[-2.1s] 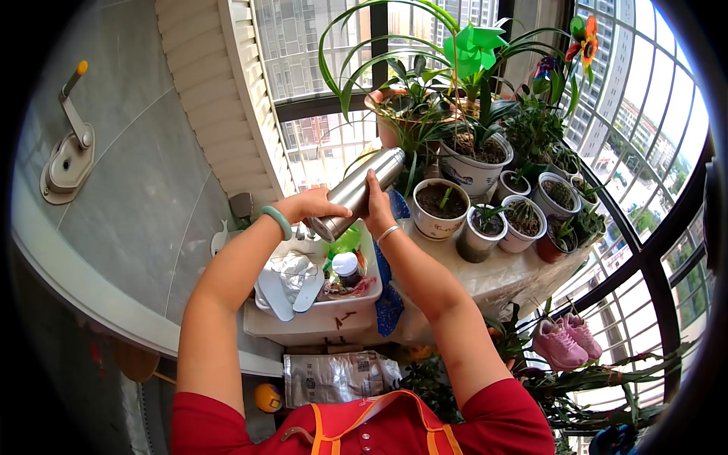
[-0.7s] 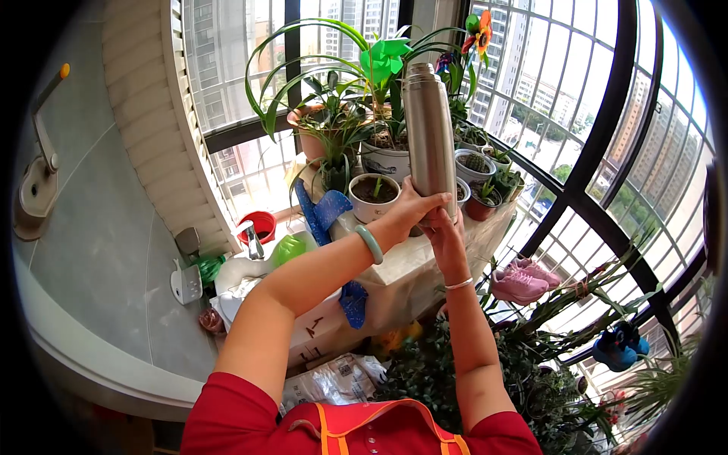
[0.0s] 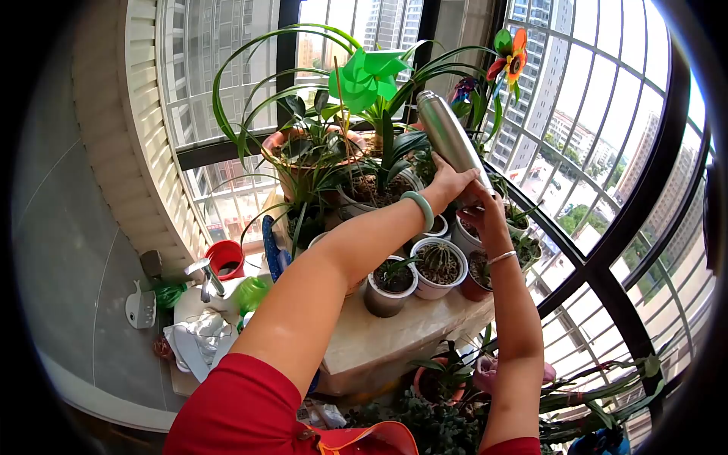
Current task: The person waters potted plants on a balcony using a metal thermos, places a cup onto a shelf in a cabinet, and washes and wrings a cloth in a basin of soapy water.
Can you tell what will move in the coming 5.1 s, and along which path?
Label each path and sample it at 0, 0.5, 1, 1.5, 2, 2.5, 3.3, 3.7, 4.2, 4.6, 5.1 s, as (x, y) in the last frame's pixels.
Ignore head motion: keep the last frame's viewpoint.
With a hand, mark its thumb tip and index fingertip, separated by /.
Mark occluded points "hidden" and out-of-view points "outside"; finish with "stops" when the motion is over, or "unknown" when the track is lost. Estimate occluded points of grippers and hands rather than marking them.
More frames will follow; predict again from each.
stainless steel thermos: (453, 142) (435, 130) (428, 129) (428, 129) (429, 127) (426, 121) (410, 104) (413, 108) (444, 125) (461, 174) (380, 407)
left hand: (478, 170)/(431, 155) (461, 136)/(432, 143) (454, 132)/(431, 144) (453, 128)/(437, 141) (449, 123)/(445, 137) (444, 115)/(452, 128) (411, 103)/(435, 113) (412, 107)/(439, 119) (461, 148)/(444, 142) (469, 245)/(429, 184) outside/(302, 416)
right hand: (478, 184)/(475, 188) (468, 144)/(462, 151) (460, 133)/(457, 145) (460, 127)/(460, 148) (456, 121)/(460, 139) (452, 109)/(460, 125) (420, 98)/(438, 77) (428, 110)/(444, 82) (463, 171)/(485, 165) (451, 268)/(476, 238) outside/(349, 427)

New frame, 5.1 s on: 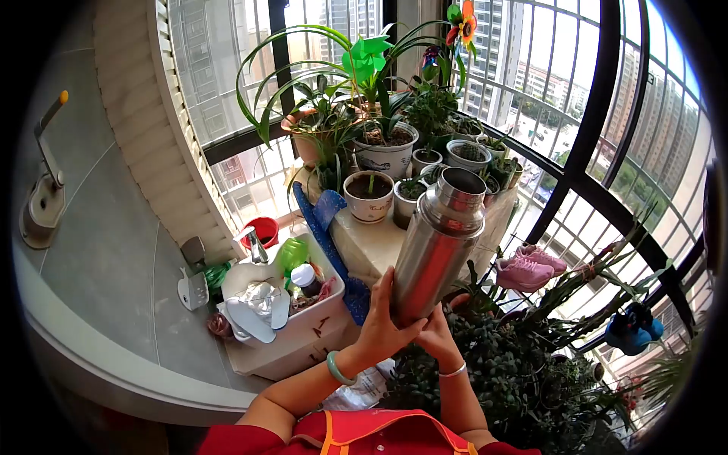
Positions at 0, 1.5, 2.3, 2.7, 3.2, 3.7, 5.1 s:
stainless steel thermos: (438, 245) hidden outside outside (404, 248) (399, 198) (398, 222)

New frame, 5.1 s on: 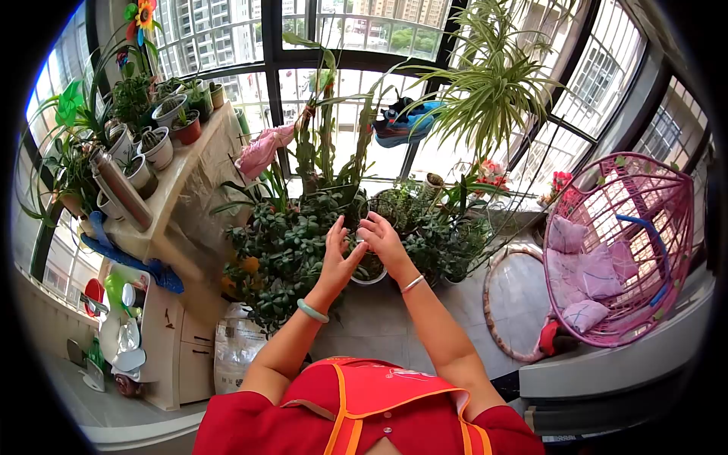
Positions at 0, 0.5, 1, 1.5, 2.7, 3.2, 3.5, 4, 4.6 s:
left hand: (362, 246)/(339, 217) (410, 211)/(395, 190) (388, 146)/(377, 139) (384, 144)/(364, 143) (396, 144)/(380, 141) (396, 140)/(386, 135) (396, 143)/(390, 135) (397, 143)/(392, 136) (434, 172)/(421, 160)
right hand: (361, 230)/(368, 213) (430, 195)/(429, 191) (433, 124)/(440, 124) (422, 131)/(426, 130) (428, 127)/(429, 128) (423, 133)/(428, 132) (427, 140)/(424, 139) (424, 144)/(426, 141) (449, 179)/(455, 175)

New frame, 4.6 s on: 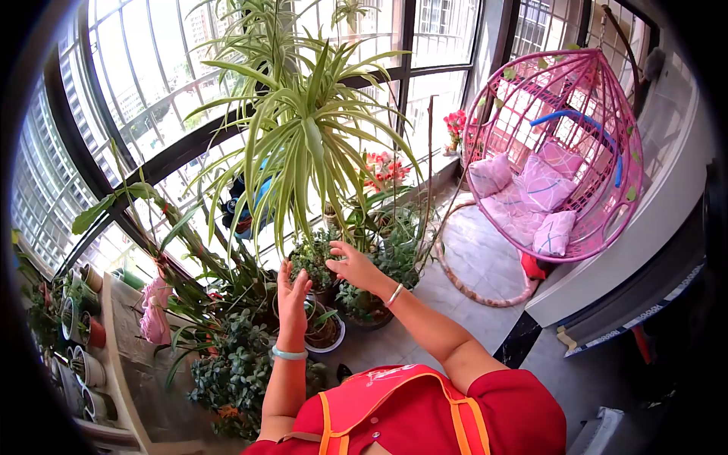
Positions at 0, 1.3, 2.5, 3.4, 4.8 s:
left hand: (304, 273)/(285, 258) (504, 277)/(502, 276) (636, 334)/(636, 340) (673, 336)/(669, 343) unknown
right hand: (328, 262)/(333, 242) (544, 308)/(529, 301) (637, 378)/(632, 368) (667, 375)/(666, 369) unknown

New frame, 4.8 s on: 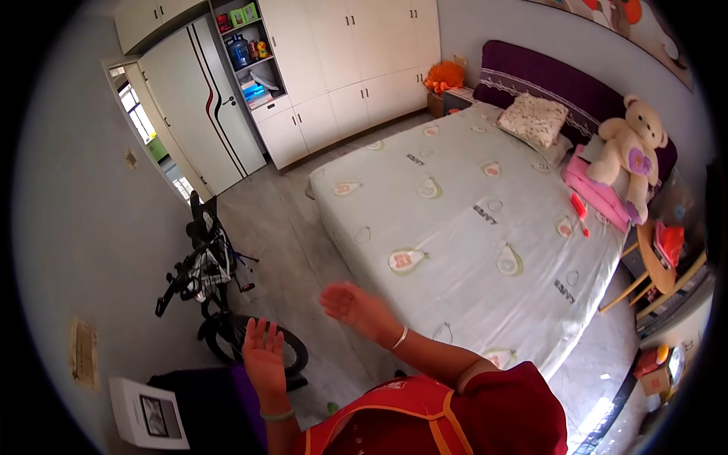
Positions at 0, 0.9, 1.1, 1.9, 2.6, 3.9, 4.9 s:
small red plastic item: hidden (344, 152) (344, 152) (344, 152) (344, 152) (344, 152) (329, 129)
left hand: (246, 339)/(253, 320) (225, 167)/(231, 164) (221, 150)/(226, 149) (233, 124)/(237, 124) (286, 91)/(291, 93) (340, 144)/(341, 146) (330, 127)/(331, 130)
right hand: (349, 284)/(332, 290) (279, 150)/(271, 153) (266, 134)/(259, 137) (253, 116)/(249, 120) (301, 90)/(297, 93) (341, 141)/(343, 144) (330, 126)/(330, 126)

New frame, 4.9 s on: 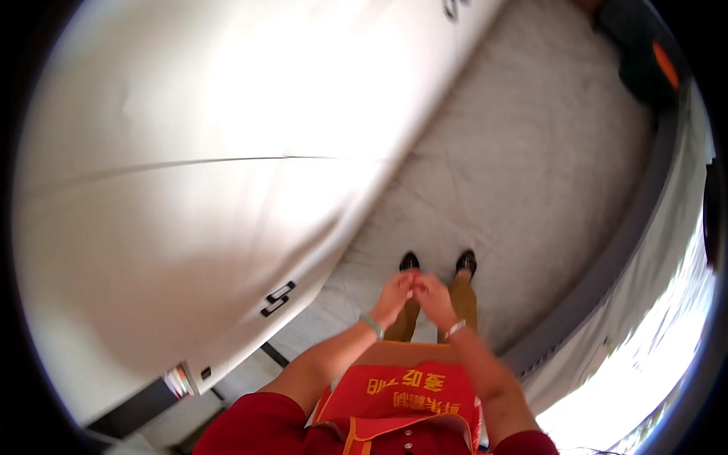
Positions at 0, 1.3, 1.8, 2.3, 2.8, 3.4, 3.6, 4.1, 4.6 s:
small red plastic item: (412, 284) (211, 442) (151, 424) hidden hidden hidden (137, 448) stops
left hand: (411, 277)/(417, 273) (213, 447)/(211, 439) (163, 431)/(152, 422) (165, 378)/(154, 373) (137, 418)/(122, 415) unknown
right hand: (415, 287)/(415, 281) (212, 442)/(206, 438) (150, 424)/(149, 420) (149, 379)/(146, 376) (128, 408)/(121, 405) unknown

